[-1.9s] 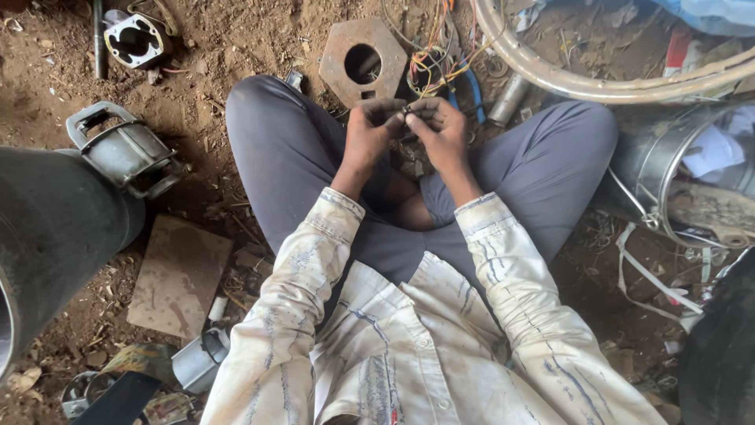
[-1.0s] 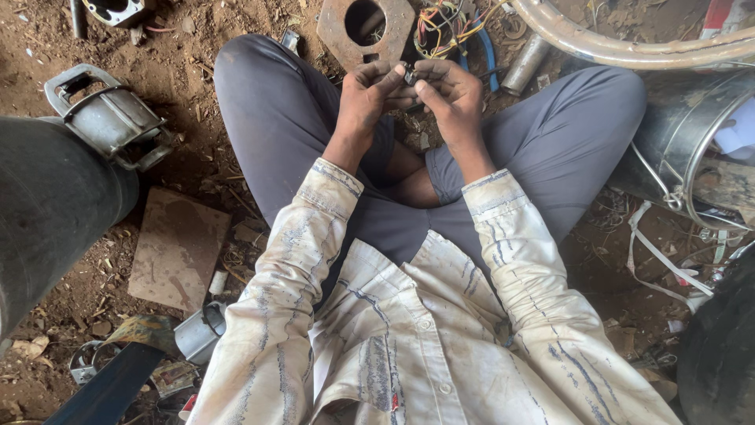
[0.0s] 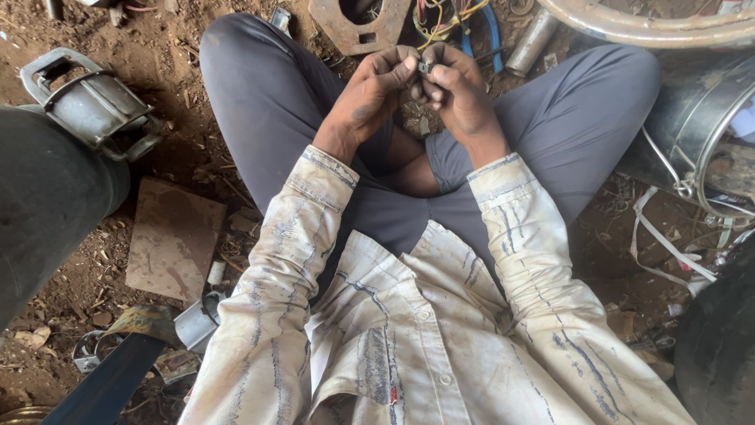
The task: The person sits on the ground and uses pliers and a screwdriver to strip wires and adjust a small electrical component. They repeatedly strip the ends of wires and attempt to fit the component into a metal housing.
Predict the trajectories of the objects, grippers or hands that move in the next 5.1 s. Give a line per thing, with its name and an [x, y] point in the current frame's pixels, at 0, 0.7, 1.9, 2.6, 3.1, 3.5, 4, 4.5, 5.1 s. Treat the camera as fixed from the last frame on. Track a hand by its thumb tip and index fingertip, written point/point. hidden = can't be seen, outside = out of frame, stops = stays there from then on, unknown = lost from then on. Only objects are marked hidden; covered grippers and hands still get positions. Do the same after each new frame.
small dark electrical component: [422, 67] [422, 59] [425, 49] [431, 47] [433, 60] [435, 62] [439, 66] [432, 74] [427, 75]
left hand: [413, 57]/[419, 72] [412, 54]/[406, 48] [413, 51]/[413, 32] [420, 57]/[420, 38] [420, 58]/[426, 45] [434, 68]/[433, 55] [431, 72]/[435, 63] [423, 69]/[428, 74] [417, 71]/[420, 77]
right hand: [438, 66]/[428, 67] [434, 60]/[439, 53] [436, 55]/[444, 49] [446, 45]/[446, 37] [450, 51]/[440, 52] [457, 49]/[451, 51] [447, 70]/[460, 58] [436, 86]/[448, 77] [425, 85]/[440, 73]

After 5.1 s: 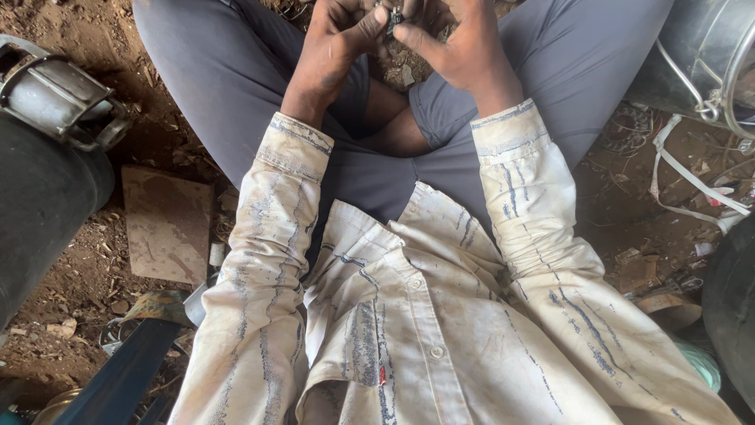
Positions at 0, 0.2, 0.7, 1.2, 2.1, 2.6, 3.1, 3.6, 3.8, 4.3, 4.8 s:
small dark electrical component: [395, 18] [395, 19] [400, 18] [402, 12] [401, 8] [400, 2] [398, 2] [401, 7] [398, 5] outside outside
left hand: [382, 14]/[389, 22] [382, 15]/[373, 9] [384, 13]/[387, 16] [385, 8]/[393, 19] [381, 12]/[398, 7] [384, 8]/[397, 6] [384, 8]/[395, 4] [399, 16]/outside [392, 12]/outside [363, 3]/outside [374, 5]/outside
right hand: [394, 31]/[410, 13] [396, 33]/[412, 20] [398, 34]/[413, 28] [403, 24]/[416, 20] [398, 21]/[417, 9] [410, 8]/outside outside [409, 9]/[407, 1] [406, 4]/outside outside outside

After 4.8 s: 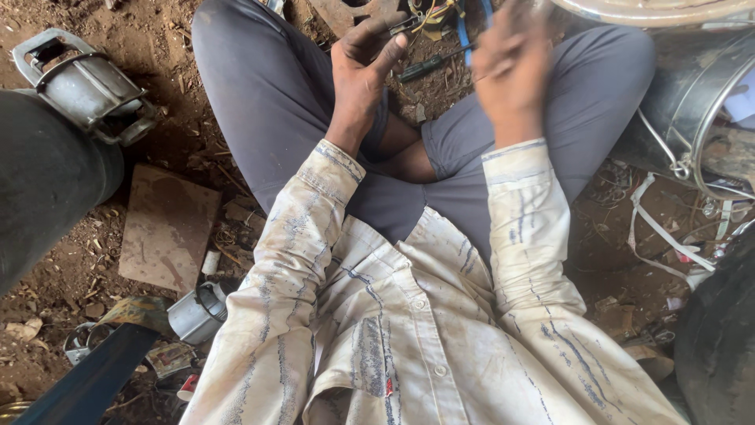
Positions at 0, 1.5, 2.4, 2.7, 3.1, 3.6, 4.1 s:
small dark electrical component: [403, 25] [386, 69] [373, 51] hidden hidden hidden hidden
screwdriver with dark green handle: [432, 64] [432, 64] [432, 64] [432, 64] [446, 58] [465, 50] [469, 50]
left hand: [406, 41]/[403, 18] [407, 65]/[404, 52] [388, 59]/[380, 37] [405, 80]/[406, 67] [431, 94]/[417, 75] [324, 28]/[308, 28] outside
right hand: [530, 14]/[507, 38] outside [483, 45]/[483, 31] [488, 37]/[487, 24] [479, 45]/[474, 47] [467, 48]/[458, 70] [462, 46]/[451, 61]

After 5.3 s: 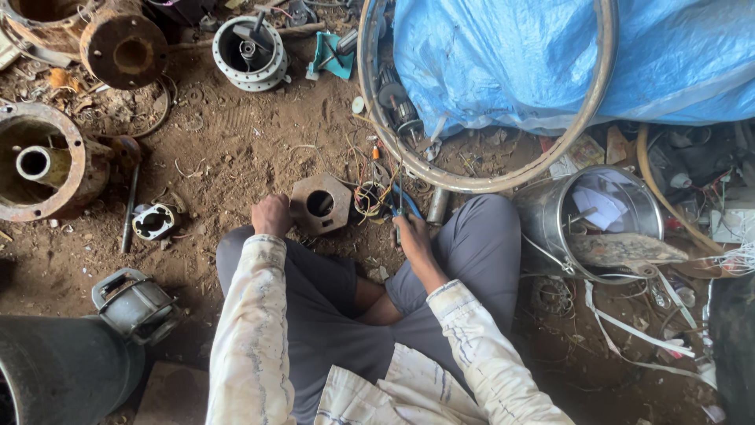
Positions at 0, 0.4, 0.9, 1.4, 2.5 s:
screwdriver with dark green handle: [398, 216] [399, 207] [399, 206] [398, 210] [369, 230]
left hand: [282, 209]/[282, 205] [295, 211]/[285, 204] [301, 219]/[288, 208] [315, 200]/[318, 182] [340, 210]/[330, 193]
right hand: [397, 217]/[393, 225] [397, 214]/[393, 222] [400, 214]/[394, 221] [403, 218]/[400, 216] [371, 236]/[374, 227]

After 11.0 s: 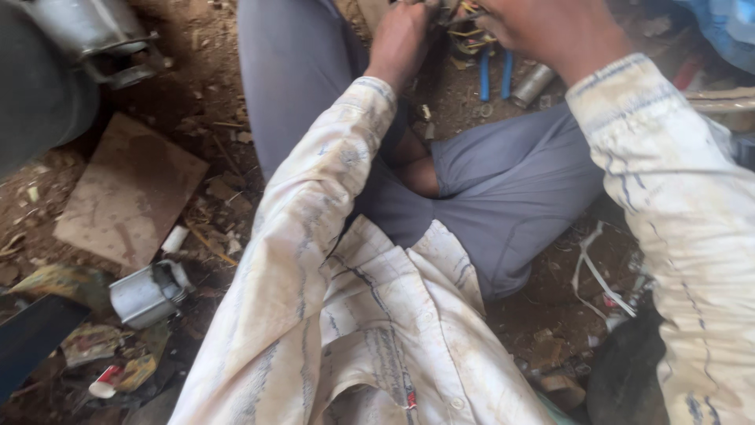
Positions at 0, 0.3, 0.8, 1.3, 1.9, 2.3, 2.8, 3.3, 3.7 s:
small dark electrical component: [439, 9] [434, 15] [451, 10] [447, 16] [447, 22] [448, 21] [448, 22] [439, 28] [446, 28]
screwdriver with dark green handle: hidden [493, 27] [486, 83] [485, 77] [484, 87] [482, 94] [472, 95] [473, 99] [481, 102]
left hand: [433, 25]/[432, 15] [435, 29]/[437, 9] [435, 33]/outside [437, 37]/outside [431, 48]/[450, 5] [430, 47]/[450, 13] [438, 46]/[454, 6] [437, 52]/[435, 10] [439, 51]/[441, 10]

